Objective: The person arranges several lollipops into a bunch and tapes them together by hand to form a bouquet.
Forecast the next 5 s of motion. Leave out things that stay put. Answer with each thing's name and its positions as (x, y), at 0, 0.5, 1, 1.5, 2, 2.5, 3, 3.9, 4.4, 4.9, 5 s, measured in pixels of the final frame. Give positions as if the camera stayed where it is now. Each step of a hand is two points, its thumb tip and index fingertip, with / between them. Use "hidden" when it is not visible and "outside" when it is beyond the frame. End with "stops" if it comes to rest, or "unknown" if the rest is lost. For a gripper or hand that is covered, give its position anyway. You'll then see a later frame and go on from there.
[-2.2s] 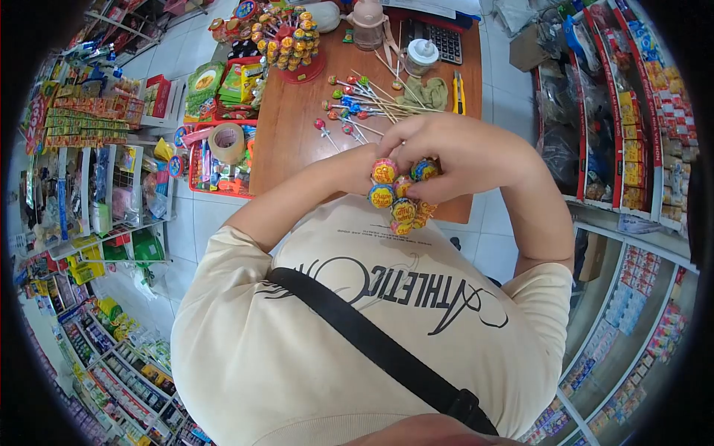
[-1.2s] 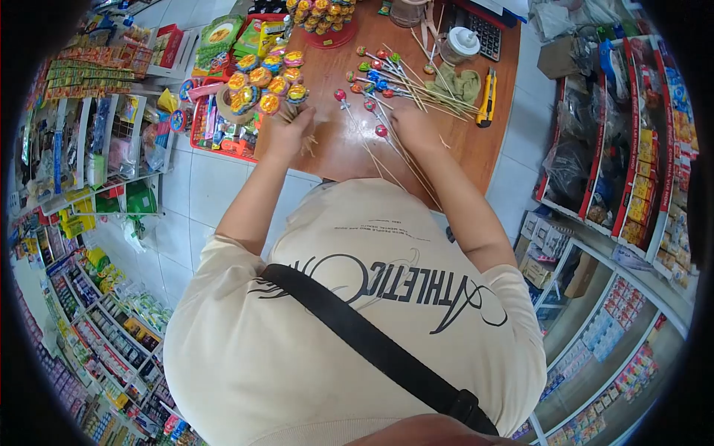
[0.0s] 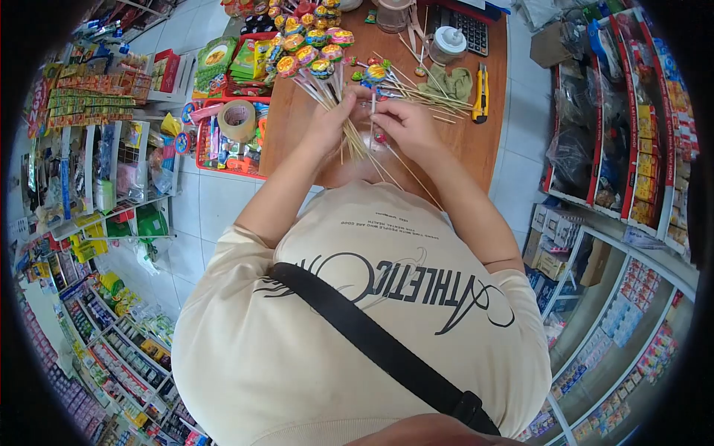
bunch of lollipops on wooden skewers: (316, 69) (324, 87) (332, 119) (344, 145) (346, 139) (352, 143) (373, 157) (383, 185) (386, 183) stops
blue and yellow lollipop on a skewer: (375, 75) (374, 86) (393, 114) (508, 68) (440, 87) (413, 99) (528, 75) (438, 149) (390, 150) (392, 151) (398, 157)
left hand: (349, 87)/(367, 92) (367, 111)/(370, 99) (380, 120)/(384, 99) (375, 115)/(388, 94) (380, 122)/(377, 85) (378, 133)/(380, 105) (385, 162)/(394, 147) (416, 170)/(420, 167) (419, 160)/(425, 163) (418, 163)/(419, 166) (417, 165)/(418, 169)
right hand: (374, 119)/(373, 114) (373, 122)/(372, 112) (385, 129)/(379, 119) (439, 87)/(433, 83) (415, 102)/(407, 93) (400, 122)/(386, 103) (441, 83)/(429, 76) (449, 164)/(427, 133) (404, 160)/(386, 133) (418, 159)/(383, 132) (418, 163)/(384, 138)

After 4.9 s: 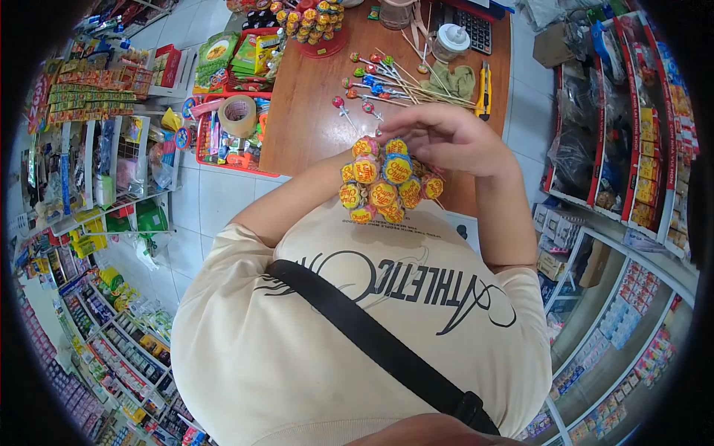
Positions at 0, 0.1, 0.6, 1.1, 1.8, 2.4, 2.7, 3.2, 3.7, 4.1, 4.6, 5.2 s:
bunch of lollipops on wooden skewers: (386, 182) (388, 186) (388, 178) (387, 184) (389, 181) (363, 106) (298, 26) (291, 12) (312, 10) (323, 2) outside (450, 54)
blue and yellow lollipop on a skewer: (395, 148) (400, 155) (415, 145) (421, 152) (426, 154) (386, 61) hidden hidden hidden hidden hidden hidden
left hand: (419, 161)/(421, 164) (419, 163)/(419, 167) (423, 170)/(418, 175) (421, 167)/(412, 173) (417, 150)/(404, 160) (400, 126)/(383, 142) (362, 38)/(351, 76) (365, 7)/(368, 39) (401, 23)/(396, 47) (417, 27)/(410, 52) (415, 45)/(415, 47) (424, 113)/(430, 94)
right hand: (420, 157)/(385, 129) (420, 161)/(386, 135) (438, 133)/(385, 116) (454, 99)/(377, 120) (414, 155)/(381, 130) (449, 69)/(405, 62) (402, 97)/(384, 86) (447, 71)/(416, 56) (438, 70)/(407, 62) (440, 69)/(406, 57) (410, 69)/(437, 33) (406, 76)/(394, 66)

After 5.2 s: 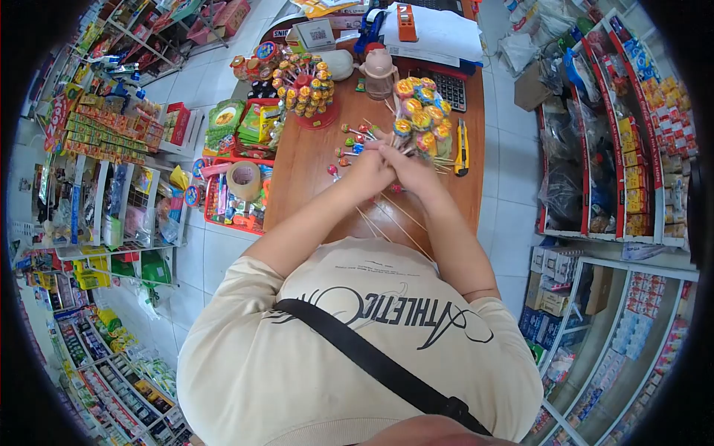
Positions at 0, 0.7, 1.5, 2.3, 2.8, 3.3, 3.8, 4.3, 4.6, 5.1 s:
bunch of lollipops on wooden skewers: (417, 120) (403, 150) (394, 159) (381, 189) (380, 187) (374, 196) (357, 177) (375, 160) (371, 172) (370, 177)
left hand: (400, 174)/(405, 158) (372, 111)/(391, 99) (387, 167)/(390, 118) (381, 171)/(384, 156) (368, 155)/(384, 158) (378, 207)/(381, 183) (364, 176)/(363, 164) (379, 161)/(375, 155) (384, 166)/(382, 138) (360, 172)/(363, 161)
right hand: (381, 144)/(372, 136) (390, 181)/(396, 182) (381, 191)/(389, 187) (384, 214)/(382, 202) (391, 200)/(394, 195) (382, 187)/(386, 187) (346, 175)/(339, 165) (413, 171)/(428, 153) (380, 180)/(381, 158) (387, 171)/(386, 160)

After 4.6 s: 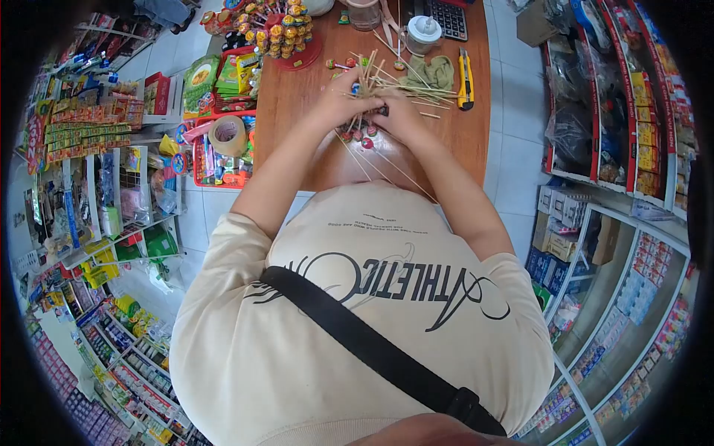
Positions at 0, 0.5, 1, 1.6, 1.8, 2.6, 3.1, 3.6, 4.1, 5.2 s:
bunch of lollipops on wooden skewers: (361, 109) (362, 115) (360, 115) (349, 110) (336, 110) (312, 144) (317, 145) (314, 132) (315, 130) (307, 135)
left hand: (376, 101)/(371, 71) (349, 111)/(351, 98) (372, 118)/(361, 90) (345, 92)/(348, 92) (336, 80)/(343, 80) (301, 124)/(308, 139) (314, 128)/(318, 137) (320, 126)/(320, 135) (329, 130)/(318, 139) (301, 153)/(307, 143)
right hand: (373, 117)/(373, 93) (381, 107)/(379, 95) (364, 109)/(364, 99) (384, 98)/(385, 91) (382, 98)/(382, 85) (398, 150)/(395, 141) (324, 159)/(319, 137) (317, 155)/(317, 137) (317, 149)/(314, 132) (310, 150)/(308, 140)

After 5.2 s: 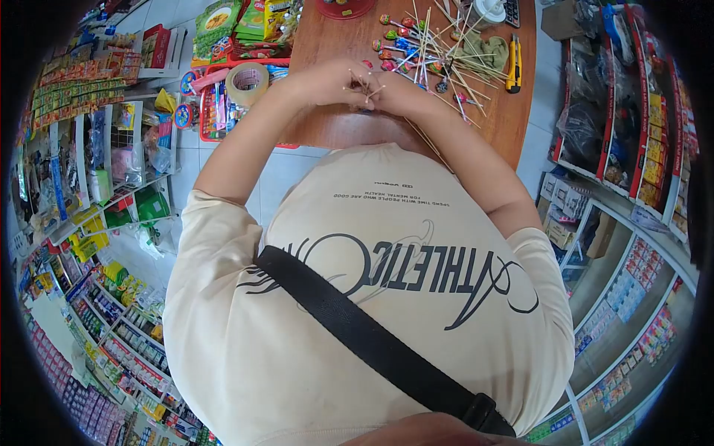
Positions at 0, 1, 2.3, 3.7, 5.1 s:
left hand: (366, 108)/(373, 98) (354, 85)/(353, 80) stops
right hand: (361, 107)/(358, 95) (378, 87)/(375, 76) (439, 58)/(443, 49) (373, 89)/(371, 86) (489, 42)/(490, 46)

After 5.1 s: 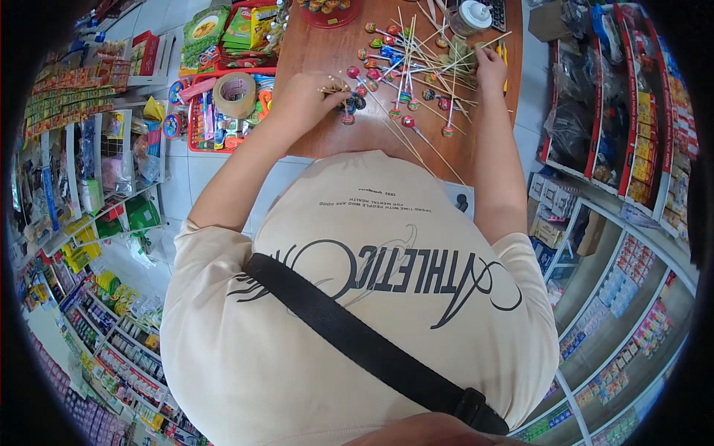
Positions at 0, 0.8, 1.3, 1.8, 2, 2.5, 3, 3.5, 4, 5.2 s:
orange lollipop on a skewer: (431, 78) (361, 115) (360, 118) (360, 116) hidden hidden hidden (363, 115) (363, 116) hidden
dark-wrapped lollipop on a skewer: (428, 95) (428, 95) (428, 95) (428, 95) (428, 95) (428, 95) (428, 95) (428, 95) (424, 94) (360, 120)
right hand: (475, 48)/(475, 51) (358, 108)/(356, 98) (355, 107)/(358, 105) (366, 98)/(367, 92) (363, 115)/(364, 110) (358, 112)/(361, 108) (360, 115)/(362, 111) (385, 110)/(387, 105) (449, 94)/(453, 94) (360, 117)/(362, 112)

